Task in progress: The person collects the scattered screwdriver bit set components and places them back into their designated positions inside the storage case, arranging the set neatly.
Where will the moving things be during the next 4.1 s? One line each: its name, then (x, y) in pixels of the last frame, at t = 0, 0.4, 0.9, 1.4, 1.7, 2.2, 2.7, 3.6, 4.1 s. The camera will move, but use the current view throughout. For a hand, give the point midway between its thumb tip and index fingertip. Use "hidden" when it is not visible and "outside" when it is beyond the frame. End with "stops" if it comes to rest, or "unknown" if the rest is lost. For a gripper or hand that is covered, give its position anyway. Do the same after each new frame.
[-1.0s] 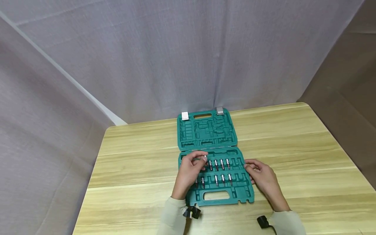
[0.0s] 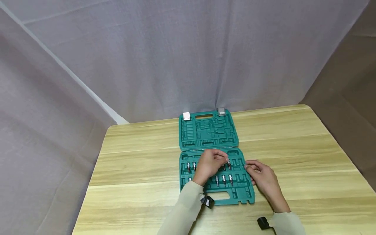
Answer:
chrome screwdriver bit socket: (228, 161) (233, 163) stops
left hand: (234, 158) (239, 159) (241, 158) (241, 159) (241, 159) (240, 160) (215, 158) (185, 141) (187, 142)
right hand: (250, 163) (250, 163) (250, 163) (250, 163) (251, 163) (249, 163) (251, 161) (243, 136) (242, 137)

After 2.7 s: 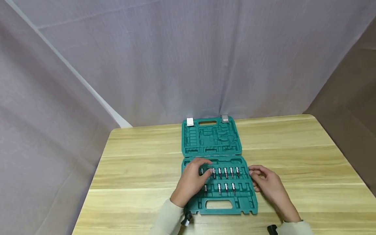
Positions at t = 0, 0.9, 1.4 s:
left hand: (218, 164) (188, 146) (190, 147)
right hand: (254, 169) (246, 143) (246, 144)

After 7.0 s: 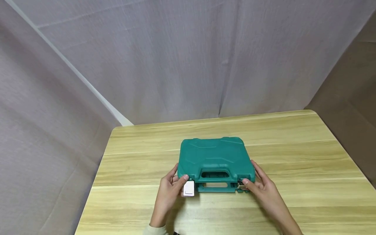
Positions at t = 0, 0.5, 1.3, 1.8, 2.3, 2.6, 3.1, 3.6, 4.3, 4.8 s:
green plastic tool case: (215, 163) (215, 164) (215, 164) (216, 165) (215, 165) (213, 163) (211, 157) stops
left hand: (190, 168) (191, 173) (191, 178) (191, 179) (202, 180) (202, 180) (196, 170) (198, 171) (199, 170) (194, 167)
right hand: (253, 168) (252, 177) (253, 185) (252, 185) (244, 181) (244, 178) (242, 170) (240, 170) stops

